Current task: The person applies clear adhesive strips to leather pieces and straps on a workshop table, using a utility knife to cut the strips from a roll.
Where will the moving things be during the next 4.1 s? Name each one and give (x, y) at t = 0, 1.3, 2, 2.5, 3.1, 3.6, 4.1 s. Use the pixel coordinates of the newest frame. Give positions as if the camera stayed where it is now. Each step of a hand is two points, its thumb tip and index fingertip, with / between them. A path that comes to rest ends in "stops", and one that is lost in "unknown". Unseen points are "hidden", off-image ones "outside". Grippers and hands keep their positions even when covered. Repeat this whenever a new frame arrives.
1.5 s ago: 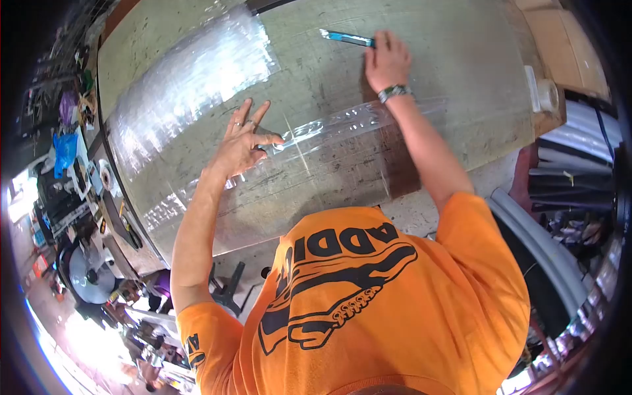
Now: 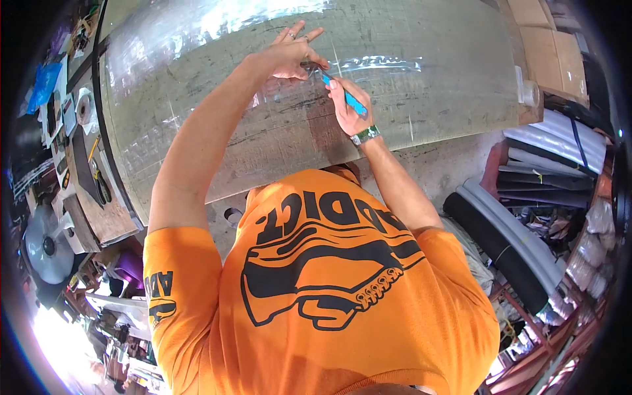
blue utility knife: (345, 95) (335, 88) (419, 75) (394, 22) stops
short clear plastic strip: hidden hidden (214, 99) (197, 126) (170, 159) (195, 166) (196, 170)
long clear plastic strip: (380, 67) (377, 66) (368, 79) (398, 70) (401, 74) stops
left hand: (301, 78)/(326, 65) (301, 78)/(326, 64) (294, 82)/(303, 52) (297, 89)/(286, 87) (257, 132)/(235, 122) (304, 90)/(291, 88) (303, 103)/(293, 98)
right hand: (334, 83)/(332, 82) (324, 76)/(327, 79) (419, 60)/(392, 68) (341, 69)/(339, 71) (331, 90)/(329, 88) stops

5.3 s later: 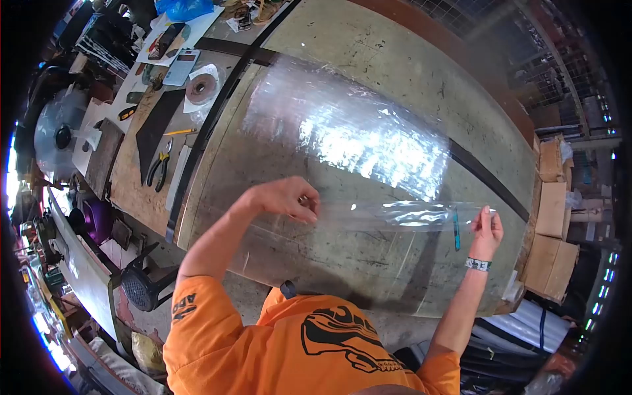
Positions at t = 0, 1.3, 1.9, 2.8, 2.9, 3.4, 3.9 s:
short clear plastic strip: (395, 213) (354, 124) (371, 114) (375, 104) (374, 103) (364, 101) (370, 102)
left hand: (314, 220)/(312, 216) (271, 84)/(265, 73) (282, 79)/(276, 66) (337, 81)/(333, 67) (339, 78)/(338, 63) (332, 83)/(326, 75) (298, 67)/(287, 57)
right hand: (487, 206)/(482, 211) (451, 160)/(450, 162) (448, 154)/(452, 153) (428, 127)/(433, 127) (431, 122)/(436, 119) (429, 130)/(432, 124) (443, 138)/(446, 137)

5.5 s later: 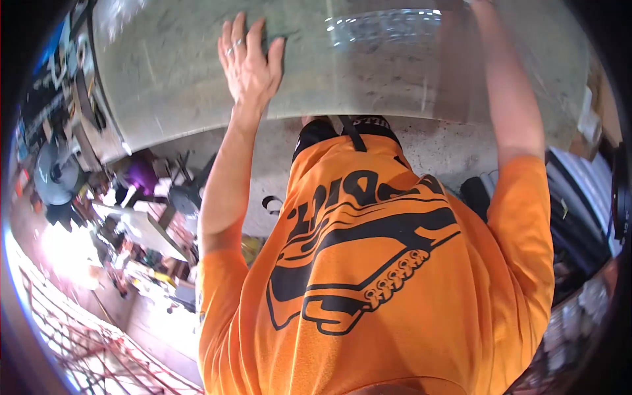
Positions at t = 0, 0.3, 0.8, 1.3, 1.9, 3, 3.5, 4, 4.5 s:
left hand: (277, 41)/(264, 20) (277, 44)/(260, 21) (277, 51)/(256, 30) (281, 48)/(259, 27) (281, 49)/(260, 29) (346, 57)/(330, 19) (496, 88)/(510, 59) (545, 144)/(560, 129) outside
right hand: outside (460, 7)/outside (458, 91)/(484, 75) (464, 151)/(484, 142) (461, 159)/(480, 150) (503, 141)/(522, 135) (544, 112)/(551, 104) (550, 166)/(554, 162) (573, 153)/(573, 149)

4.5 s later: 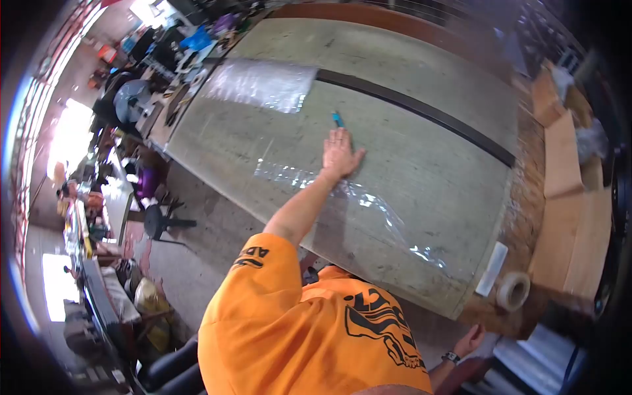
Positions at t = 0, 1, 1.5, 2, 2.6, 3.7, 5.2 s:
long clear plastic strip: (367, 200) (351, 202) (347, 200) (358, 222) (355, 207) (409, 210) (493, 156)
left hand: (362, 150)/(346, 131) (481, 276)/(493, 249) (475, 281)/(475, 271) (501, 288)/(504, 285) (520, 284)/(522, 289) (370, 167)/(372, 166) (523, 153)/(525, 148)
right hand: (475, 327)/(480, 324) (472, 310)/(471, 305) (496, 289)/(480, 287) (536, 292)/(523, 269) (510, 312)/(521, 311) (523, 265)/(528, 263) (533, 269)/(533, 272)

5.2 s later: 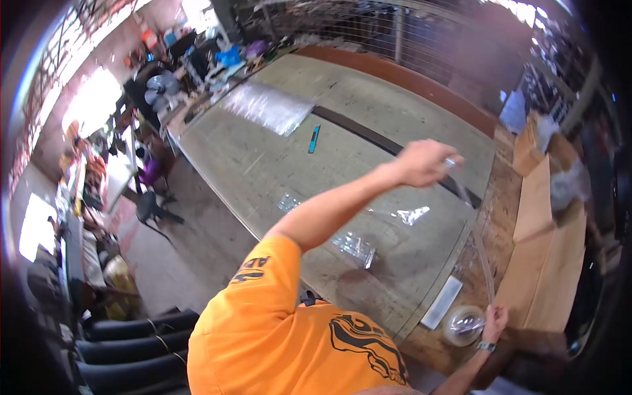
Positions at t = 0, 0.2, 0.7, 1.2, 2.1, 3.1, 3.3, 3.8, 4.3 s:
long clear plastic strip: (464, 202) (436, 209) (396, 258) (422, 231) (411, 251) (419, 258) (427, 250) (403, 235) (414, 261)
left hand: (448, 163)/(455, 161) (409, 175)/(405, 166) (500, 250)/(501, 239) (424, 247)/(453, 213) (463, 312)/(486, 293) (493, 235)/(501, 231) (431, 151)/(436, 140) (491, 272)/(503, 268) (447, 281)/(481, 252)
right hand: (490, 306)/(490, 309) (507, 302)/(504, 304) (507, 283)/(509, 283) (509, 293)/(511, 295) (479, 304)/(483, 303) (505, 315)/(507, 315) (512, 329)/(509, 331) (502, 311)/(504, 312) (498, 308)/(502, 303)

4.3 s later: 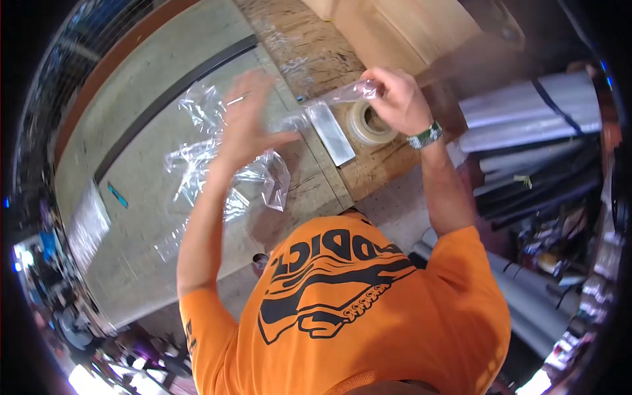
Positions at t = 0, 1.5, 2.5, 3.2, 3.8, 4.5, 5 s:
long clear plastic strip: (232, 176) (308, 124) (255, 136) (274, 103) (239, 136) (225, 128) (258, 96)
left hand: (291, 133)/(277, 75) (375, 48)/(381, 13) outside outside outside outside (348, 1)/outside
right hand: (370, 87)/(368, 79) (413, 49)/(418, 48) (438, 57)/(439, 50) (448, 67)/(450, 63) (428, 39)/(430, 33) (436, 50)/(442, 46) (466, 53)/(469, 48)

